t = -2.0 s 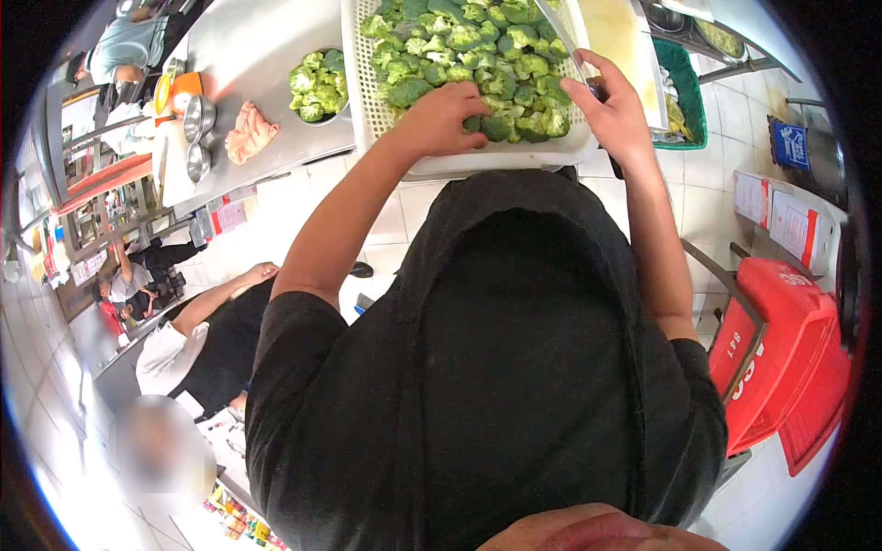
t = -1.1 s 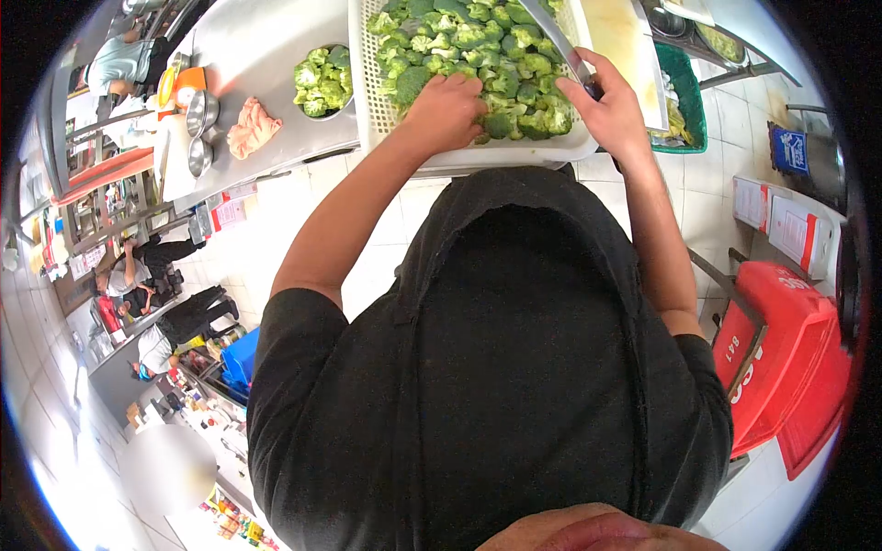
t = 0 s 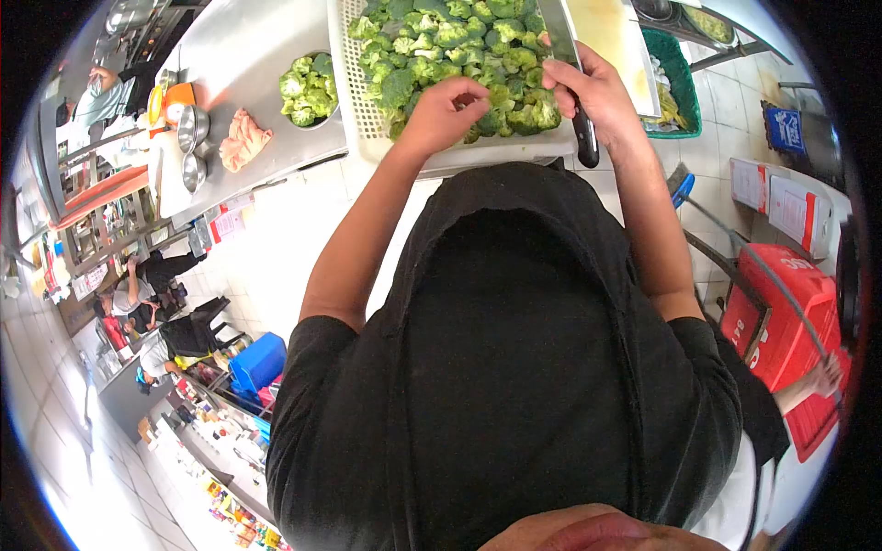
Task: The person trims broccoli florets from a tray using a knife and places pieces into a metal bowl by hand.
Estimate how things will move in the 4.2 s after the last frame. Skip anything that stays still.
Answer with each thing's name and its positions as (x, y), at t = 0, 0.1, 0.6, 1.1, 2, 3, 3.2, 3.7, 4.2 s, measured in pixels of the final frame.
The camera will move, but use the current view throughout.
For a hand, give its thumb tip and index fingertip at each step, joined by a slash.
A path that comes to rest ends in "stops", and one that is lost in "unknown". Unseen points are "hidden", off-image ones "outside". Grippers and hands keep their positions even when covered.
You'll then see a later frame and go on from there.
large knife with black handle: (561, 44) (564, 45) (549, 35) (447, 49) (445, 50) (589, 28) (576, 30) (542, 29) (486, 35)
small broccoli floret: hidden (485, 95) (489, 68) (475, 84) (476, 88) hidden hidden hidden hidden
light green broccoli floret: hidden hidden hidden hidden hidden hidden hidden (485, 96) (487, 76)
left hand: (486, 106)/(483, 96) (494, 101)/(490, 85) (490, 71)/(488, 60) (490, 83)/(491, 62) (491, 87)/(496, 73) (483, 99)/(486, 91) (483, 99)/(484, 94) (482, 93)/(484, 86) (475, 78)/(479, 63)
right hand: (545, 64)/(539, 44) (550, 64)/(542, 45) (576, 58)/(544, 69) (512, 101)/(511, 66) (504, 106)/(507, 85) (606, 74)/(619, 49) (596, 77)/(610, 51) (578, 85)/(585, 55) (547, 108)/(550, 73)

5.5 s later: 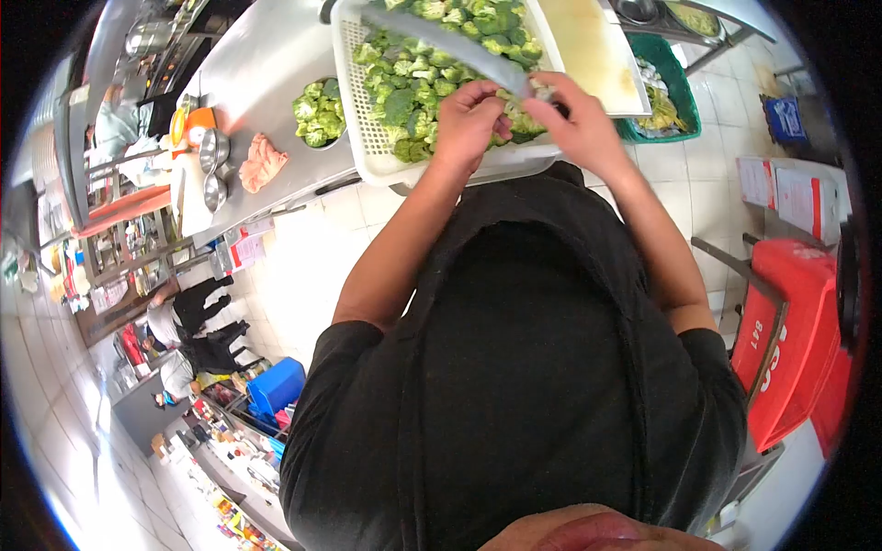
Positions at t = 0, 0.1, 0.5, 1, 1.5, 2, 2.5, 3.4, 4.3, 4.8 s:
large knife with black handle: (469, 54) (507, 23) (670, 17) (672, 25) (637, 29) (521, 30) (519, 30) (427, 52) (385, 75) (503, 40)
light green broccoli floret: (507, 101) (498, 92) (375, 96) (299, 123) (302, 124) (304, 134) stops
small pale-stemmed broccoli floret: hidden hidden hidden hidden hidden hidden (460, 95) (426, 89) (426, 107) hidden
left hand: (500, 100)/(507, 89) (493, 100)/(501, 87) (369, 104)/(365, 89) (298, 126)/(292, 117) (305, 124)/(288, 116) (286, 135)/(270, 128) (456, 120)/(465, 103) (413, 96)/(422, 75) (424, 100)/(425, 94) (462, 99)/(470, 96)
right hand: (530, 105)/(538, 81) (558, 83)/(566, 60) (684, 51)/(682, 51) (680, 68)/(687, 81) (637, 61)/(645, 67) (529, 65)/(554, 55) (525, 65)/(548, 56) (442, 78)/(445, 84) (413, 112)/(424, 99) (508, 56)/(508, 60)

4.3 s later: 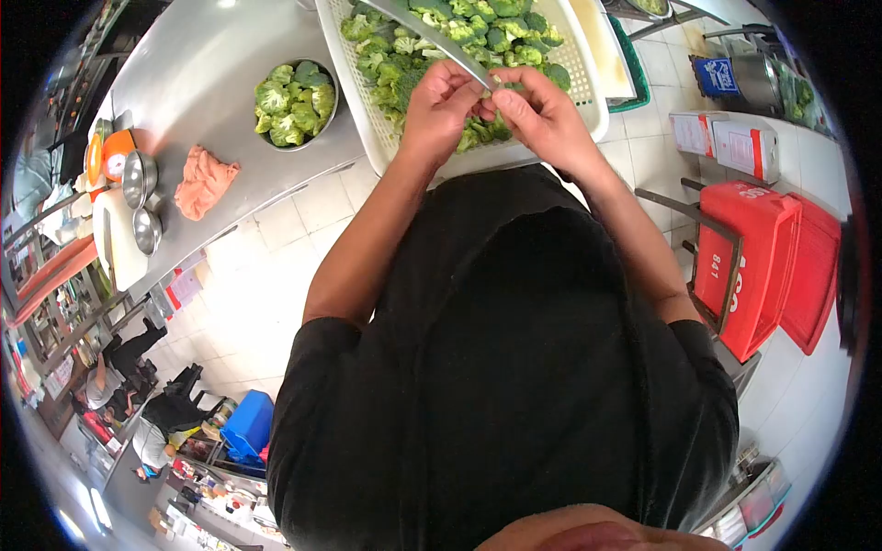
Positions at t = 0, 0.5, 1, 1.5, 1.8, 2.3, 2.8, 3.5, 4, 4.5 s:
large knife with black handle: (448, 48) (574, 33) (581, 44) (553, 42) (618, 23) (656, 38) (534, 63) (549, 59) (481, 34) (470, 20)
broccoli floret with pale stem: hidden hidden hidden (536, 78) (524, 76) (514, 58) (495, 50) (504, 44) (499, 76) (492, 70)
left hand: (483, 83)/(481, 76) (497, 84)/(502, 81) (509, 103)/(519, 97) (537, 85)/(538, 72) (533, 83)/(528, 62) (521, 67)/(506, 46) (509, 55)/(497, 34) (516, 52)/(503, 38) (522, 73)/(518, 52) (508, 73)/(507, 63)
right hand: (496, 97)/(490, 82) (587, 52)/(568, 51) (600, 60)/(567, 59) (579, 62)/(542, 63) (632, 45)/(615, 35) (671, 63)/(652, 70) (589, 113)/(565, 109) (590, 130)/(594, 99) (538, 104)/(543, 62) (517, 79)/(520, 59)

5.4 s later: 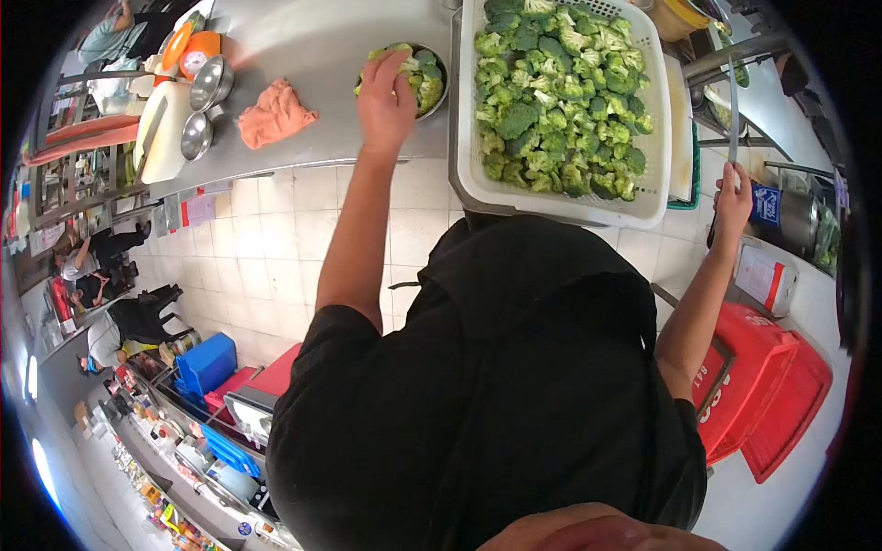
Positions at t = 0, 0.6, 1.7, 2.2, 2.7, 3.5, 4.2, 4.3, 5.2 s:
large knife with black handle: (733, 131) (696, 142) (695, 149) (679, 145) (615, 132) (604, 141) (709, 123) (730, 128) (714, 131)
round light green broccoli floret: hidden hidden (578, 180) (608, 151) (593, 152) (603, 148) (566, 124) (519, 100) (364, 93)
left hand: (402, 73)/(405, 53) (409, 87)/(413, 73) (575, 173)/(584, 167) (609, 149)/(609, 139) (604, 151)/(608, 142) (600, 156)/(606, 139) (566, 127)/(561, 114) (520, 102)/(513, 89) (375, 102)/(355, 95)
right hand: (726, 163)/(729, 161) (688, 169)/(693, 165) (662, 169)/(684, 161) (677, 183)/(667, 156) (636, 187)/(639, 150) (619, 187)/(627, 151) (703, 148)/(709, 141) (722, 155)/(724, 151) (709, 163)/(709, 157)

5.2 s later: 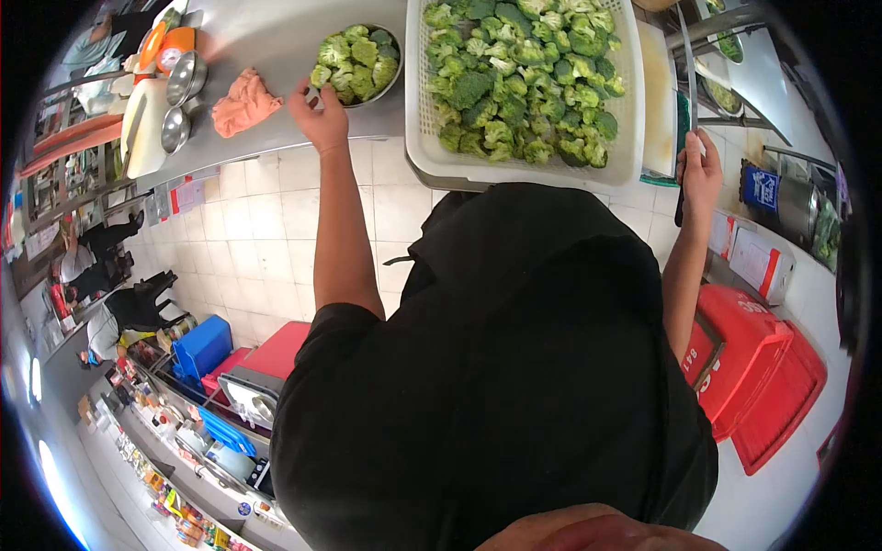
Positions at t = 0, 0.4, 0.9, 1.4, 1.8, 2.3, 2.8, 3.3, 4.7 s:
large knife with black handle: (692, 99) (679, 105) (648, 115) (648, 115) (648, 115) (648, 115) (648, 115) (648, 115) (419, 71)
white perforated tray of broccoli: (525, 76) (525, 76) (524, 78) (521, 67) (519, 68) stops
large broccoli floret: hidden hidden hidden hidden hidden (482, 82) (529, 72) (481, 79) (475, 77)
left hand: (328, 86)/(309, 81) (381, 93)/(360, 78) (423, 100)/(409, 81) (424, 103)/(418, 82) (425, 100)/(417, 78) (423, 100)/(417, 77) (457, 107)/(434, 65) (460, 82)/(462, 54) (466, 90)/(467, 59)
right hand: (690, 135)/(690, 129) (666, 140)/(686, 142) (658, 111)/(676, 103) (462, 112)/(441, 83) (509, 8)/outside (485, 93)/(471, 68) (507, 88)/(531, 61) (657, 112)/(672, 105) (454, 109)/(486, 65)

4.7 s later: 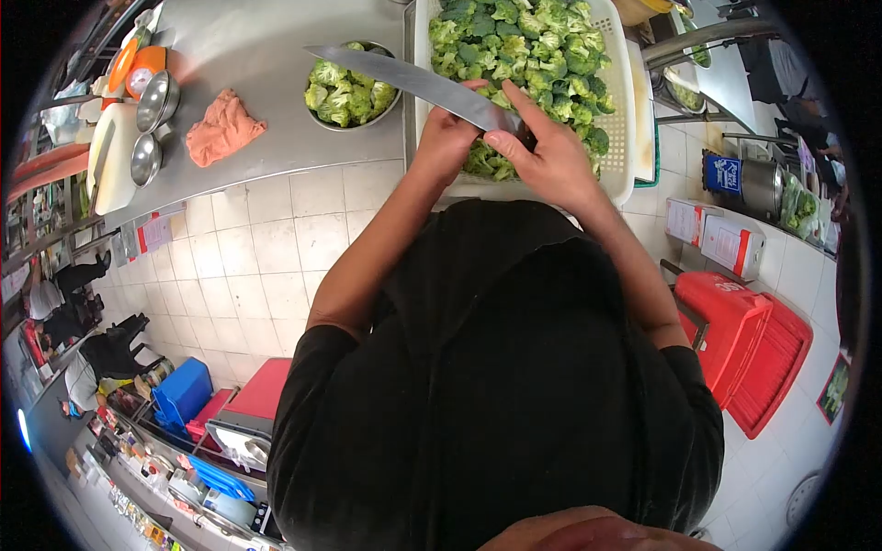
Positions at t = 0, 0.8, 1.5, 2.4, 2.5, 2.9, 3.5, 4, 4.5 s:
large knife with black handle: (438, 92) (465, 70) (692, 97) (685, 115) (687, 122) (685, 108) (679, 103) (679, 116) (674, 136)
round light green broccoli floret: (316, 96) (316, 96) (316, 96) (316, 96) (308, 104) (286, 128) (313, 91) (312, 98) (317, 92)
large broccoli floret: (485, 99) (490, 112) (375, 90) stops
left hand: (488, 114)/(485, 82) (501, 127)/(501, 96) (379, 100)/(364, 65) (379, 103)/(364, 68) (342, 97)/(317, 74) (292, 129)/(281, 117) (307, 88)/(299, 73) (300, 100)/(296, 87) (316, 96)/(302, 80)
right hand: (491, 134)/(511, 90) (504, 114)/(513, 97) (690, 127)/(708, 134) (683, 145)/(693, 144) (682, 147)/(694, 145) (681, 142)/(689, 141) (675, 135)/(684, 131) (676, 143)/(684, 141) (669, 160)/(677, 158)

